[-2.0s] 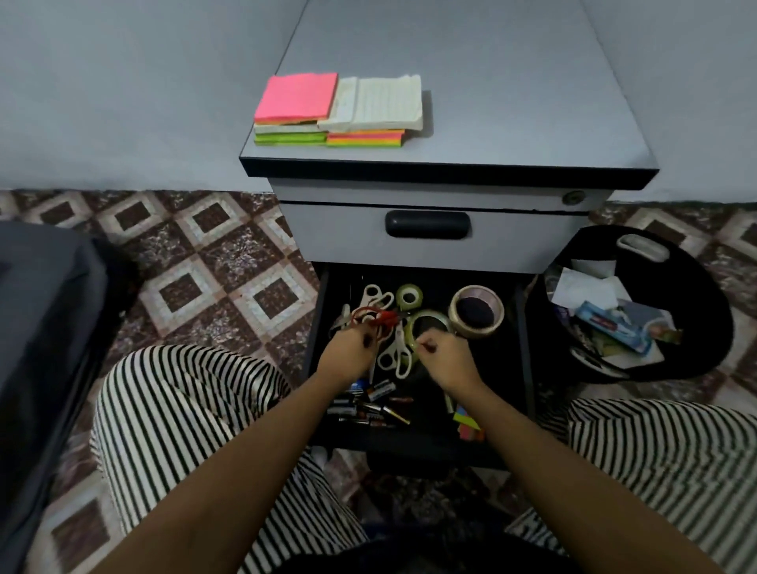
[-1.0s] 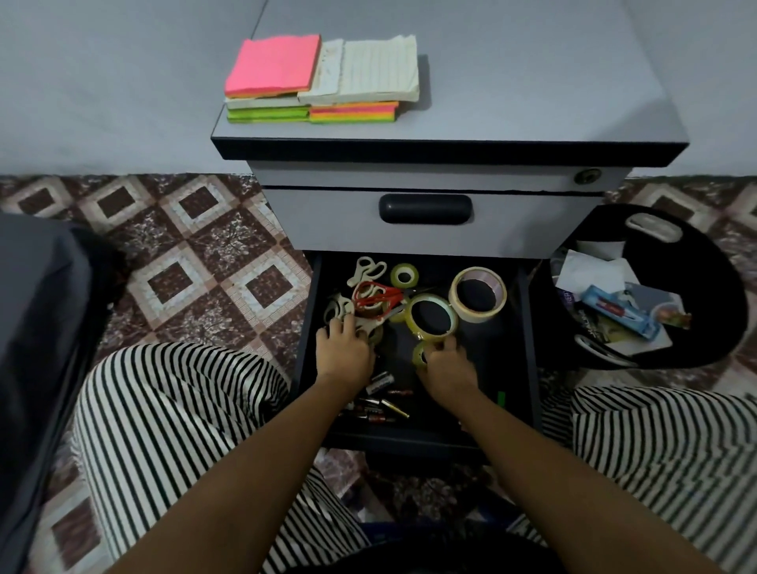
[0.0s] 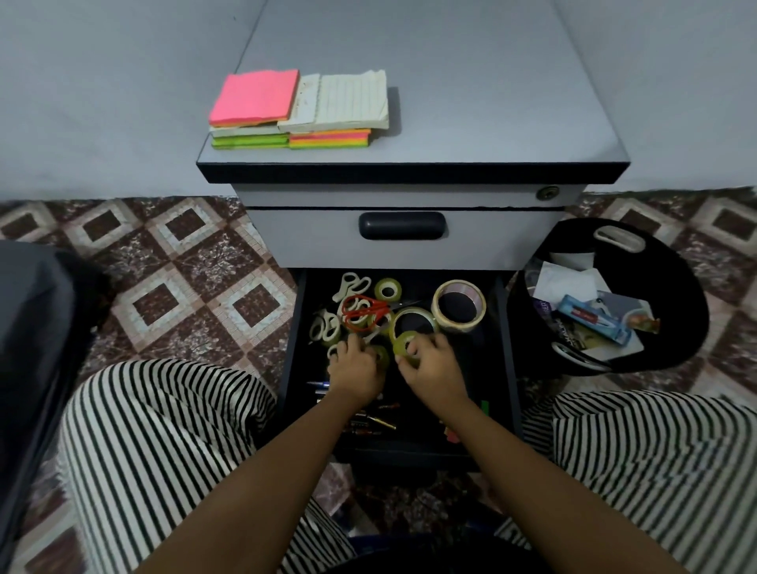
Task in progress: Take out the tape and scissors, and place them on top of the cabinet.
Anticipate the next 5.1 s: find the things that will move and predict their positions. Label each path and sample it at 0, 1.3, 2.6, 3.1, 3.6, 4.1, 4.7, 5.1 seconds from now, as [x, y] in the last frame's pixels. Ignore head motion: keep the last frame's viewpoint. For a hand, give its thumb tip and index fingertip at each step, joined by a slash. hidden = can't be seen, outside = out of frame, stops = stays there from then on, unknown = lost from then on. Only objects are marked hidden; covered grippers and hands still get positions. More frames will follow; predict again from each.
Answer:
small yellow tape roll: [406, 344] [580, 117] [576, 124] stops
small yellow tape roll: [376, 356] [521, 121] stops
small yellow tape roll: hidden hidden hidden [381, 317] [385, 340] [383, 336] [394, 321] [392, 321]
white-handled scissors: [371, 335] [371, 335] [371, 335] [361, 335] [361, 366] stops
left hand: [381, 367]/[367, 351] [538, 136]/[519, 79] [361, 337]/[362, 331] [371, 333]/[350, 303] [354, 338]/[352, 314] [355, 341]/[354, 312] [354, 342]/[354, 322] [365, 330]/[351, 301]
right hand: [398, 359]/[410, 353] [561, 122]/[611, 78] [395, 335]/[400, 314] [384, 343]/[383, 314] [377, 344]/[389, 333] [386, 349]/[386, 331] [388, 334]/[398, 321] [389, 331]/[398, 327]

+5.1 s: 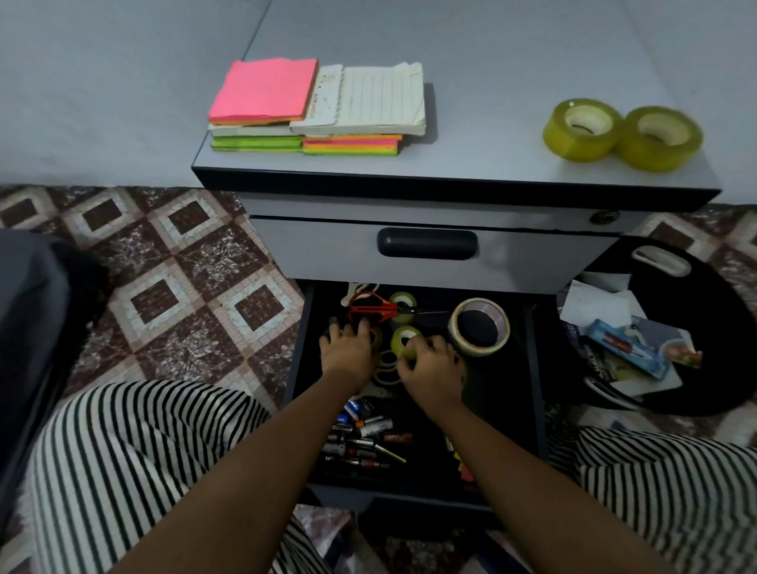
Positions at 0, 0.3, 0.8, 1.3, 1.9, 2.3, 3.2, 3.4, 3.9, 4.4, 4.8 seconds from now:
small yellow tape roll: [406, 341] [407, 338] [431, 311] [596, 157] [671, 111] [663, 122] [652, 110] stops
small yellow tape roll: [371, 337] [374, 338] [391, 309] [487, 162] [587, 102] [589, 110] [576, 102] stops
left hand: [375, 348]/[361, 314] [383, 347]/[364, 312] [408, 328]/[383, 280] [515, 203]/[470, 100] [621, 117]/[595, 20] [623, 145]/[595, 43] [587, 148]/[570, 41] [599, 149]/[579, 35] [481, 334]/[465, 301] [439, 396]/[425, 344] [439, 394]/[424, 351]
right hand: [402, 353]/[411, 347] [403, 352]/[414, 344] [420, 324]/[428, 317] [571, 173]/[626, 132] [660, 119]/[714, 63] [638, 137]/[698, 80] [635, 140]/[690, 83] [628, 142]/[690, 82] [494, 330]/[510, 301] [464, 364]/[482, 340] [465, 349]/[470, 341]

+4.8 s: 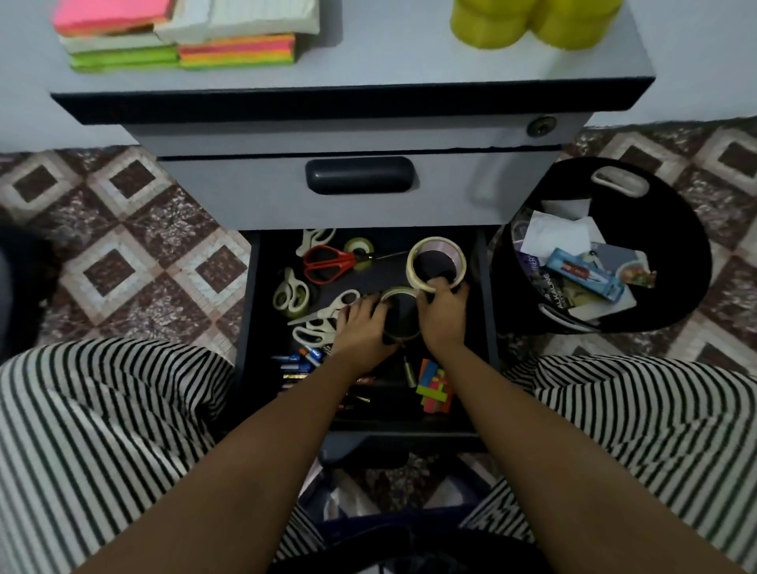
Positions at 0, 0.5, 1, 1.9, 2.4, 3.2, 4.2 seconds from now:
large thin clear tape roll: [401, 314] [392, 317] [388, 269] outside outside outside outside
large cream masking tape roll: [436, 265] [430, 266] [484, 229] outside outside outside outside
left hand: [401, 336]/[385, 296] [390, 348]/[377, 330] [389, 315]/[366, 254] outside outside outside [310, 257]/[319, 253]
right hand: [424, 289]/[430, 281] [418, 280]/[434, 279] [468, 252]/[494, 256] outside outside outside [312, 263]/[317, 226]

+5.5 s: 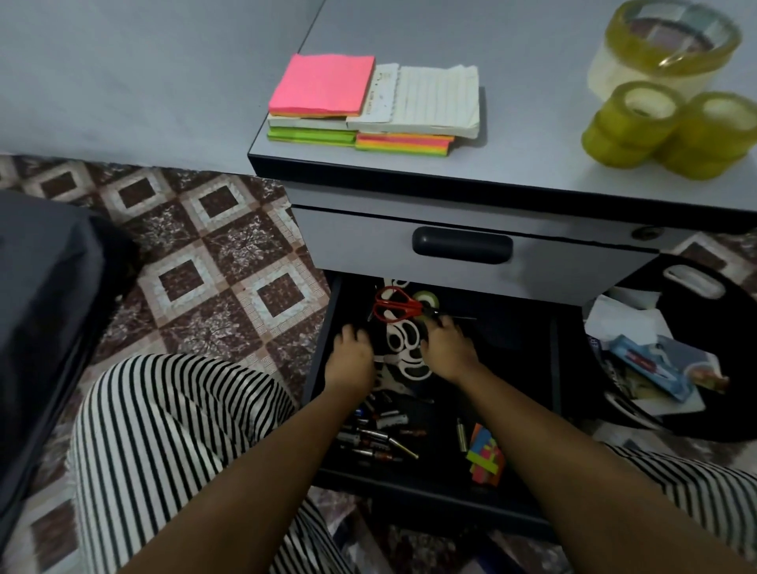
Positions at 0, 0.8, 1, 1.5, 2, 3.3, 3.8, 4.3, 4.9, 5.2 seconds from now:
small yellow tape roll: [425, 304] [434, 327] [434, 345] [456, 344] [670, 195] [754, 98] stops
small yellow tape roll: hidden [369, 343] [371, 344] [401, 331] [528, 189] [665, 89] stops
white-handled scissors: [406, 361] [406, 361] [406, 361] [406, 361] [406, 361] [406, 361] [406, 361] [409, 367] [425, 371] [429, 372]
left hand: [362, 353]/[360, 328] [378, 359]/[364, 341] [382, 360]/[368, 340] [409, 353]/[396, 311] [548, 223]/[516, 142] [597, 167]/[578, 100] [422, 341]/[425, 334] [388, 394]/[392, 374] [372, 386]/[378, 370] [375, 376]/[381, 366]
right hand: [424, 341]/[422, 312] [427, 338]/[432, 316] [427, 344]/[437, 338] [445, 358]/[456, 333] [634, 213]/[696, 171] [676, 164]/[740, 107] [449, 363]/[456, 333] [424, 383]/[416, 354] [430, 388]/[436, 356] [440, 380]/[443, 369]

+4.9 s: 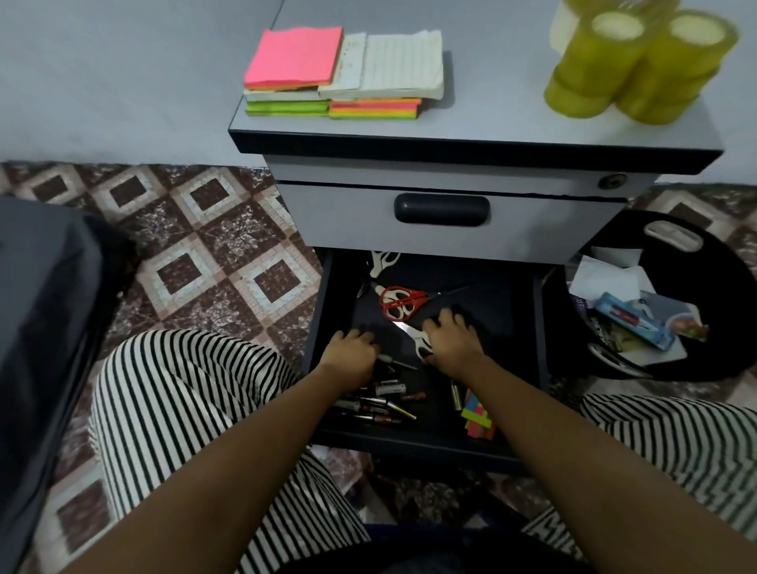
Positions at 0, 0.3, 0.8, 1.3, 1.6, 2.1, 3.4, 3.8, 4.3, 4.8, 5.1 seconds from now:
white-handled scissors: [384, 359] [383, 348] [404, 239] outside outside [451, 6] [461, 24] stops
white-handled scissors: [419, 338] [422, 338] [485, 240] outside outside outside [507, 39] stops
red-handled scissors: [408, 301] [408, 301] [408, 301] [408, 301] [408, 301] [408, 301] [408, 301] [408, 301] [407, 299] [428, 312] [439, 327]
left hand: [369, 356]/[374, 341] [370, 344]/[376, 336] [392, 253]/[400, 246] outside [413, 1]/outside [427, 15]/outside [432, 202]/[451, 190] [397, 301]/[404, 298] [365, 283]/[363, 277] [373, 287]/[365, 282] [377, 297]/[374, 301]
right hand: [424, 354]/[429, 324] [432, 345]/[435, 335] [482, 263]/[491, 247] outside outside [501, 13]/[506, 6] [467, 187]/[474, 154] [432, 303]/[435, 288] [409, 307]/[414, 277] [417, 320]/[414, 308] [396, 306]/[412, 290]

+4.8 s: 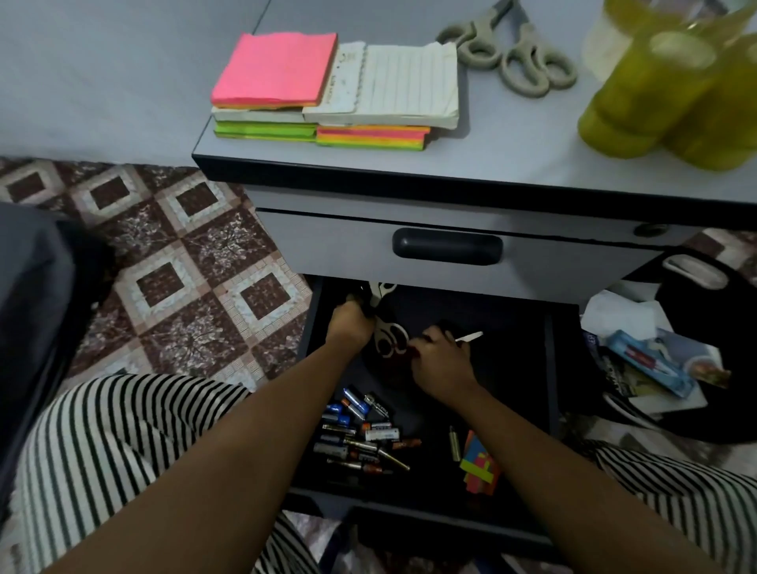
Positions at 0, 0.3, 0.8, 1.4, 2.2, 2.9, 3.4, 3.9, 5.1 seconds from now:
white-handled scissors: [377, 293] [375, 298] [378, 304] [408, 332] outside outside [470, 15] hidden [441, 6]
white-handled scissors: [388, 336] [387, 338] [417, 325] [457, 377] outside [537, 6] outside [533, 36] [533, 36]
red-handled scissors: [426, 348] [438, 365] [438, 365] [438, 365] [438, 365] [438, 365] [438, 365] [438, 365] [432, 369]
left hand: [366, 315]/[358, 308] [370, 326]/[367, 329] [381, 324]/[382, 327] [378, 373]/[386, 369] outside [467, 12]/outside [477, 15]/[462, 24] outside [425, 390]/[407, 354]
right hand: [414, 356]/[411, 340] [391, 338]/[409, 320] [413, 336]/[424, 324] [447, 388]/[456, 376] [575, 25]/outside [543, 19]/[546, 21] [528, 26]/outside [522, 11]/outside [464, 364]/[454, 339]

